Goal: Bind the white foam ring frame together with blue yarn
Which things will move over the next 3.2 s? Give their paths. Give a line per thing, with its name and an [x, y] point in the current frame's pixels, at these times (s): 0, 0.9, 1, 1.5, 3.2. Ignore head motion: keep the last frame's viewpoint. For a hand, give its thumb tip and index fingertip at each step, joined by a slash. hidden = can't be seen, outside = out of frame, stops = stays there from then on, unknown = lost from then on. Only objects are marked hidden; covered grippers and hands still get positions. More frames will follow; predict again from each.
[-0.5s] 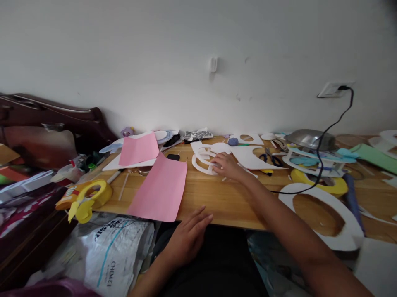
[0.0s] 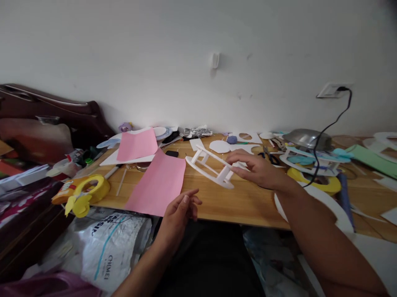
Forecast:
white foam double-ring frame: [212, 167] [192, 170] [195, 171] [208, 183] [206, 159]
ball of blue yarn: [232, 139] [232, 139] [232, 139] [232, 139] [264, 131]
left hand: [189, 195]/[198, 190] [180, 197]/[186, 197] [182, 200]/[188, 203] [193, 205]/[198, 215] [213, 235]/[224, 228]
right hand: [231, 169]/[225, 167] [258, 222]/[268, 207] [229, 216]/[229, 203] [227, 204]/[220, 207] [265, 130]/[255, 123]

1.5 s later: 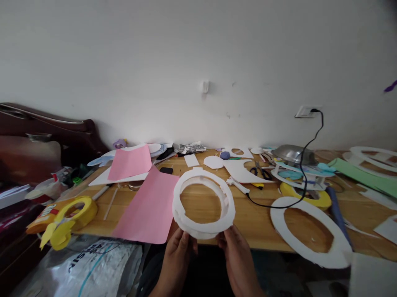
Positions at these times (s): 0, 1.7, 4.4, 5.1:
white foam double-ring frame: [203, 203] [202, 175] stops
ball of blue yarn: [225, 155] [251, 151] [189, 273] [185, 256]
left hand: [188, 229]/[194, 241] [211, 265]/[222, 256] [196, 258]/[204, 258] [192, 248]/[192, 245]
right hand: [223, 226]/[217, 230] [253, 150]/[244, 143] unknown

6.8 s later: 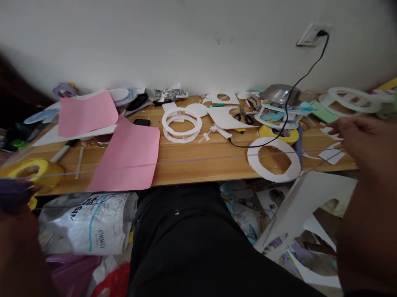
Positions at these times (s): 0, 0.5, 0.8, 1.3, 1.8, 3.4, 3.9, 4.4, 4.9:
ball of blue yarn: [101, 195] [108, 205] [114, 213] [167, 238] [158, 237] [144, 220] [157, 218] [164, 228] [173, 232]
scissors with dark blue handles: [243, 116] [243, 116] [243, 116] [243, 116] [243, 116] hidden [225, 224] [225, 225] [228, 224]
right hand: [340, 116]/[333, 121] [163, 245]/[155, 218] [182, 212]/[179, 226] [195, 194]/[192, 209] [196, 210]/[195, 208] unknown

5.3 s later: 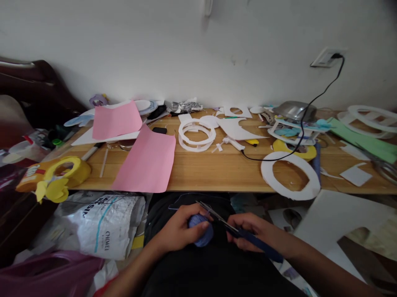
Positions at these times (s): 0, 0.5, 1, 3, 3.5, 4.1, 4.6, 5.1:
pink paper sheet: [147, 161] [147, 161] [147, 161] [147, 161] [147, 161] [147, 161] [147, 162] [108, 121]
ball of blue yarn: [201, 230] [200, 224] [191, 220] hidden [195, 107] [256, 114] stops
scissors with dark blue handles: [242, 233] [244, 224] [219, 188] [237, 168] stops
length of blue yarn: [174, 205] [174, 205] hidden [253, 241] hidden hidden [202, 234] [198, 229]
left hand: [210, 224]/[212, 223] [203, 209]/[205, 220] [191, 203]/[199, 211] unknown
right hand: [232, 247]/[231, 242] [240, 235]/[233, 240] [215, 194]/[217, 189] [255, 242]/[232, 258] [238, 231]/[220, 242] [244, 237]/[221, 245] [204, 226]/[193, 232] [195, 224]/[189, 229]

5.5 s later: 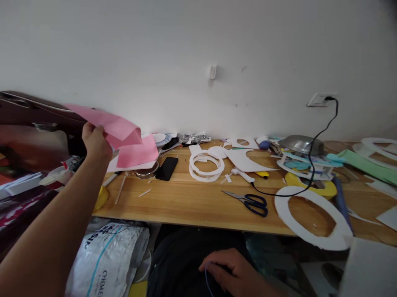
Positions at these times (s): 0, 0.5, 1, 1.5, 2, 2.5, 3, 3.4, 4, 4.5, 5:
pink paper sheet: [113, 126] [126, 141] [136, 152] stops
length of blue yarn: [207, 276] [206, 278] [205, 280] [206, 275] [195, 234] [194, 185] [191, 197] [190, 212] [198, 212] stops
right hand: [206, 265]/[198, 272] [206, 273]/[198, 281] [205, 269]/[196, 269] [204, 257]/[196, 258] [200, 224]/[193, 222] [195, 179]/[195, 175] [196, 196]/[193, 191] [205, 198]/[199, 188] [206, 180]/[204, 175] stops

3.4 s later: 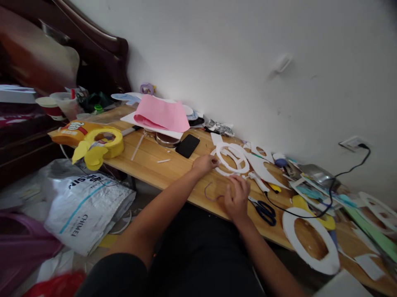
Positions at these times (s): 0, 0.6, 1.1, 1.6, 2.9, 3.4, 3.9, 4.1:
length of blue yarn: [208, 195] [210, 197] [210, 197] [209, 198] [217, 196] [211, 197] [212, 196] [219, 196]
left hand: [218, 166]/[217, 163] [219, 165]/[217, 164] [219, 165]/[218, 164] [219, 165]/[218, 164] [211, 155]/[210, 154] [212, 156]/[208, 153] unknown
right hand: [229, 188]/[226, 176] [229, 171]/[228, 165] [230, 171]/[227, 166] [230, 171]/[228, 166] [241, 199]/[236, 193] [227, 197]/[224, 198] [230, 201]/[224, 202] [241, 215]/[236, 217]

